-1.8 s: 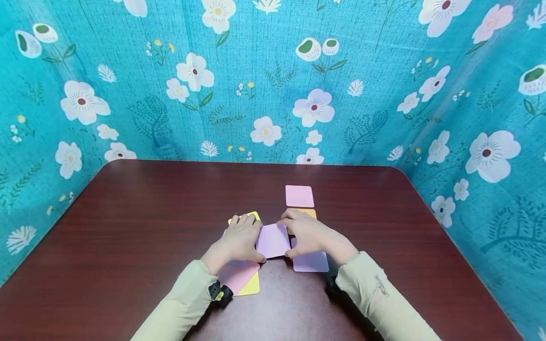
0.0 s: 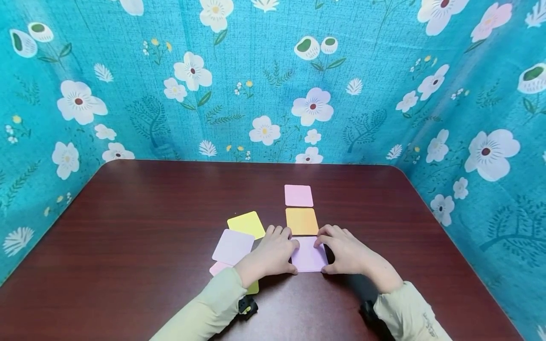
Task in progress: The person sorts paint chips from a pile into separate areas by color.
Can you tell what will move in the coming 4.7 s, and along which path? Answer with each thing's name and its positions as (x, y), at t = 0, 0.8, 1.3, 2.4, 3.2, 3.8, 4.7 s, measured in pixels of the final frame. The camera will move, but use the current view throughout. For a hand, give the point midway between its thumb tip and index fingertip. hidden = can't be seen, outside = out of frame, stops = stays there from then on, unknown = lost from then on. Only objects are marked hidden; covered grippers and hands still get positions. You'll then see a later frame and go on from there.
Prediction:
purple paint chip: (233, 247) (234, 252) (236, 251) (240, 250) (260, 245) (280, 242) (310, 252)
left hand: (300, 263) (260, 250) (241, 252) (240, 250) (261, 249) (272, 245) (304, 260)
right hand: (325, 259) (291, 251) (269, 248) (254, 251) (273, 249) (299, 245) (327, 257)

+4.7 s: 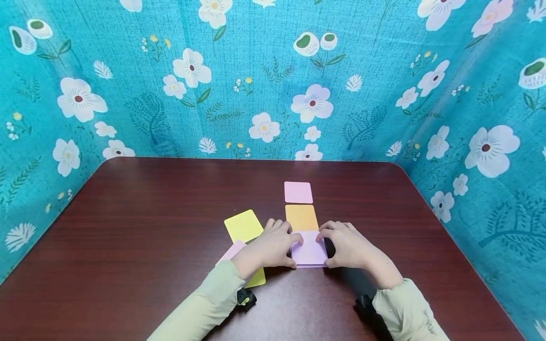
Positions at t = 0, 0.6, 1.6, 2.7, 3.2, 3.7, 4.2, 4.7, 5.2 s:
pink paint chip: (233, 255) (233, 255) (239, 267) (249, 253) (264, 232) (278, 214) (289, 201) (296, 192) (297, 191)
left hand: (303, 256) (302, 257) (242, 261) (250, 252) (265, 233) (278, 215) (284, 204) (293, 197) (296, 197)
right hand: (326, 253) (321, 255) (271, 258) (264, 258) (281, 237) (295, 218) (305, 205) (310, 198) (310, 197)

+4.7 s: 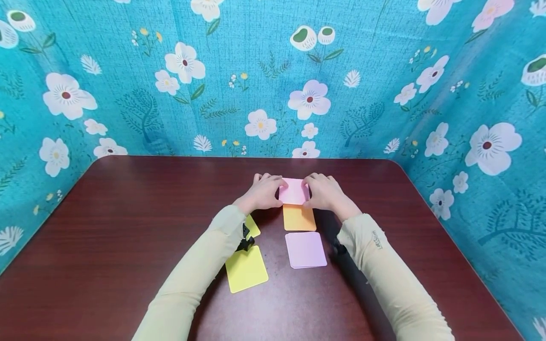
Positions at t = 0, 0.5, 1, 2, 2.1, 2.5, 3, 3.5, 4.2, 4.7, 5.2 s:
yellow paint chip: (252, 227) (252, 227) (252, 227) (252, 227) (252, 227) (240, 227) (245, 226) (247, 226) (260, 197) stops
left hand: (290, 196) (293, 195) (289, 193) (243, 225) (241, 229) (240, 231) (243, 231) (245, 230) (256, 202) (261, 198) (257, 201)
right hand: (308, 197) (307, 196) (306, 193) (265, 219) (261, 221) (251, 226) (253, 225) (256, 225) (271, 201) stops

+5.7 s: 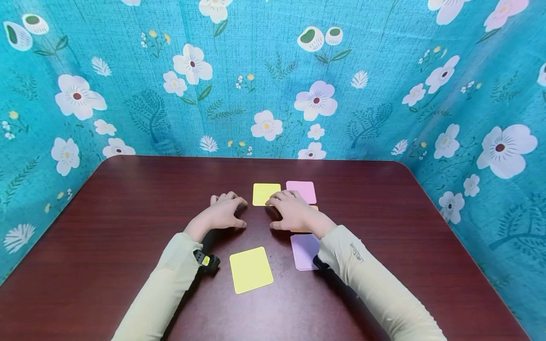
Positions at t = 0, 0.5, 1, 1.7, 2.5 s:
yellow paint chip: (251, 270) (251, 270) (251, 270) (256, 268) (262, 235)
left hand: (251, 216) (250, 235) (247, 263) (250, 273) (257, 239)
right hand: (272, 215) (268, 237) (264, 264) (266, 267) (275, 233)

